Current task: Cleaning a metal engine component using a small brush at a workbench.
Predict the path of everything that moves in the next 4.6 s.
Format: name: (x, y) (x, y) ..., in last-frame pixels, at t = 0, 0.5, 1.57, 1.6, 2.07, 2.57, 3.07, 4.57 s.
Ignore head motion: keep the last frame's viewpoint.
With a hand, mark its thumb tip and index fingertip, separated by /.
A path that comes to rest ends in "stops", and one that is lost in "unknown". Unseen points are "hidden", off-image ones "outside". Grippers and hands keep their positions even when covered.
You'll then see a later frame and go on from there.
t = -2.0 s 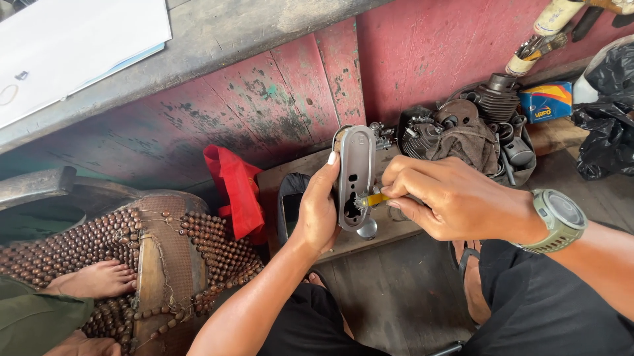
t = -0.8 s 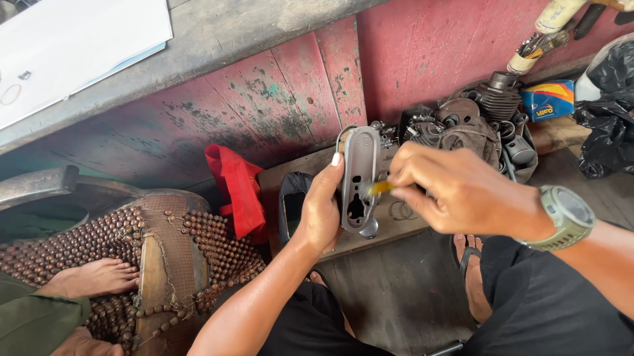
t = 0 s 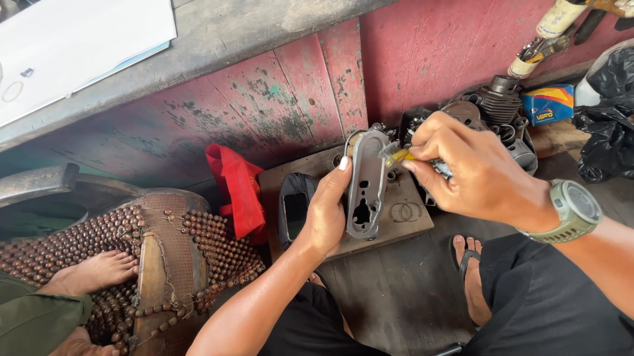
oval metal air filter: (366, 184) (364, 184) (366, 185) (367, 185) (368, 186) (350, 180) (360, 169) (368, 176)
yellow toothbrush: (423, 151) (429, 140) (419, 165) (421, 157) (461, 148) (455, 249) (419, 142) (421, 149)
left hand: (345, 161)/(379, 160) (342, 159)/(381, 181) (348, 159)/(379, 171) (349, 161)/(380, 170) (349, 164)/(381, 188) (331, 155)/(370, 178) (340, 144)/(378, 160) (350, 148)/(385, 165)
right hand: (410, 163)/(430, 156) (416, 151)/(432, 143) (408, 168)/(423, 171) (411, 159)/(429, 164) (449, 156)/(458, 159) (298, 204)/(327, 214) (399, 148)/(405, 147) (416, 144)/(412, 150)

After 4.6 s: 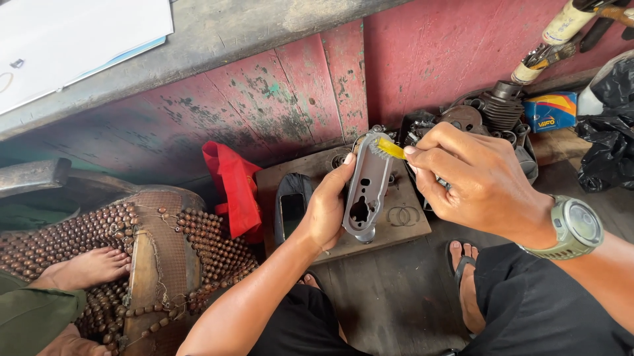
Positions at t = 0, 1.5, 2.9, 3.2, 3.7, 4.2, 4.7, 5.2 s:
yellow toothbrush: (424, 160) (424, 168) (440, 153) (446, 140) (432, 158) (419, 169) (416, 188) (431, 172)
left hand: (350, 154)/(385, 173) (358, 162)/(379, 179) (361, 163)/(390, 163) (366, 165)/(392, 171) (367, 167)/(391, 173) (365, 164)/(388, 173) (361, 162)/(386, 160) (355, 161)/(378, 165)
right hand: (420, 154)/(415, 160) (418, 169)/(415, 170) (417, 163)/(409, 176) (421, 158)/(413, 171) (414, 178)/(400, 188) (400, 182)/(391, 197) (398, 203)/(385, 216) (404, 190)/(400, 203)

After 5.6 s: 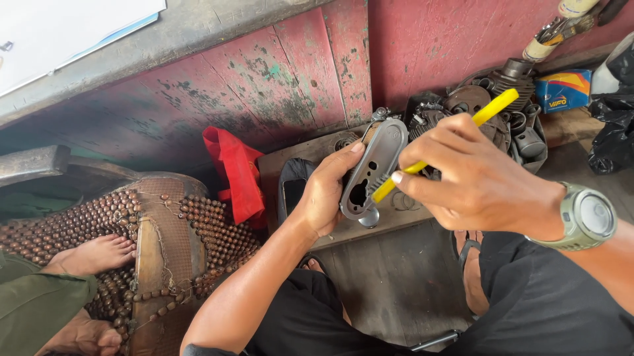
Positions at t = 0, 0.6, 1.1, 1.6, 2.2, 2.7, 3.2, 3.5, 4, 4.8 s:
yellow toothbrush: (441, 149) (472, 114) (463, 133) (450, 148) (452, 119) (455, 109) (456, 108) (451, 111) (472, 93) (497, 93)
left hand: (360, 143)/(382, 155) (357, 144)/(385, 158) (358, 143)/(384, 129) (360, 146)/(385, 133) (363, 150)/(384, 136) (364, 151)/(386, 140) (365, 151)/(387, 137) (364, 152)/(387, 136) (365, 153)/(386, 139) (360, 150)/(388, 162)
right hand: (416, 167)/(411, 180) (437, 135)/(429, 151) (429, 152)/(423, 165) (419, 165)/(418, 179) (450, 144)/(424, 160) (439, 137)/(424, 158) (434, 137)/(425, 158) (432, 138)/(426, 160) (447, 122)/(436, 146) (447, 107)/(440, 128)

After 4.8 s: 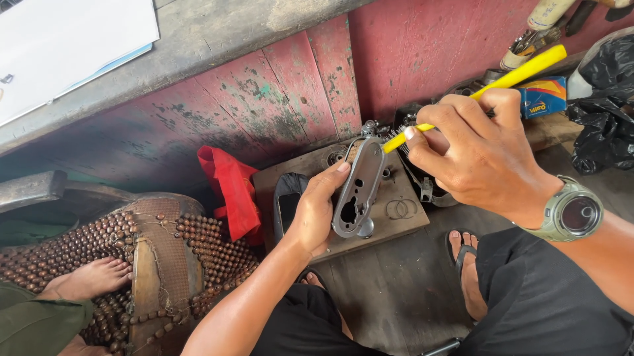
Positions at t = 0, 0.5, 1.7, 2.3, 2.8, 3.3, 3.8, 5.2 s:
oval metal air filter: (359, 187) (363, 190) (359, 162) (362, 165) (364, 181) stops
yellow toothbrush: (464, 106) (448, 127) (447, 104) (448, 124) (443, 140) (453, 126) (448, 137) (452, 132)
left hand: (346, 164)/(373, 174) (348, 166)/(382, 175) (362, 169)/(348, 123) (367, 169)/(360, 132) (353, 160)/(368, 144) stops
right hand: (421, 120)/(416, 140) (409, 139)/(400, 148) (438, 108)/(433, 111) (416, 144)/(416, 139) (411, 157)/(412, 166) (421, 146)/(419, 156) (418, 156)/(415, 166) (418, 153)/(414, 158)

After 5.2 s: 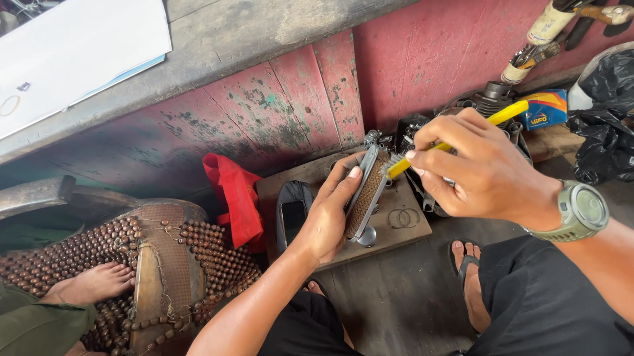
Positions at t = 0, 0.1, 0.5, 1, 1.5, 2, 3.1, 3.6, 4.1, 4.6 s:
yellow toothbrush: (454, 142) (448, 150) (446, 154) (438, 163) (446, 152) (438, 152) (437, 137) (454, 114) (451, 118) (439, 135)
left hand: (360, 169)/(372, 155) (359, 170)/(371, 155) (358, 170)/(373, 157) (358, 173)/(375, 157) (355, 182)/(374, 155) (365, 176)/(379, 155) stops
right hand: (421, 162)/(417, 167) (415, 170)/(415, 176) (409, 179)/(417, 182) (404, 188)/(398, 187) (404, 180)/(400, 180) (419, 173)/(396, 185) (439, 158)/(403, 171) (440, 136)/(414, 154) (435, 138)/(416, 155) (433, 158)/(405, 170)

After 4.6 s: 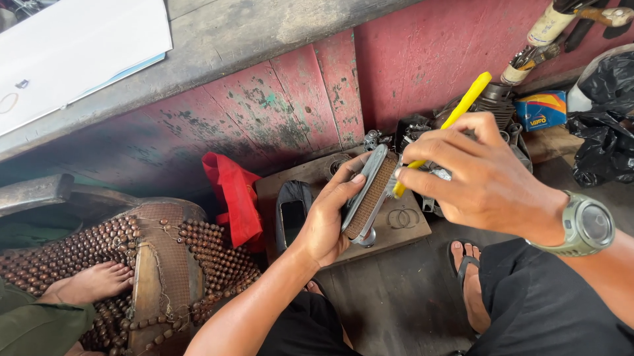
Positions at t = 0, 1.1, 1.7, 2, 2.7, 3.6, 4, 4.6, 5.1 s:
yellow toothbrush: (441, 137) (448, 130) (452, 120) (441, 130) (444, 128) (459, 111) (446, 126) (443, 132) (446, 126)
right hand: (435, 161)/(407, 172) (437, 155)/(412, 164) (442, 145)/(414, 155) (430, 163)/(406, 166) (428, 153)/(411, 162) (452, 127)/(427, 144) (426, 157)/(410, 165) (418, 170)/(405, 174) (424, 163)/(408, 168)

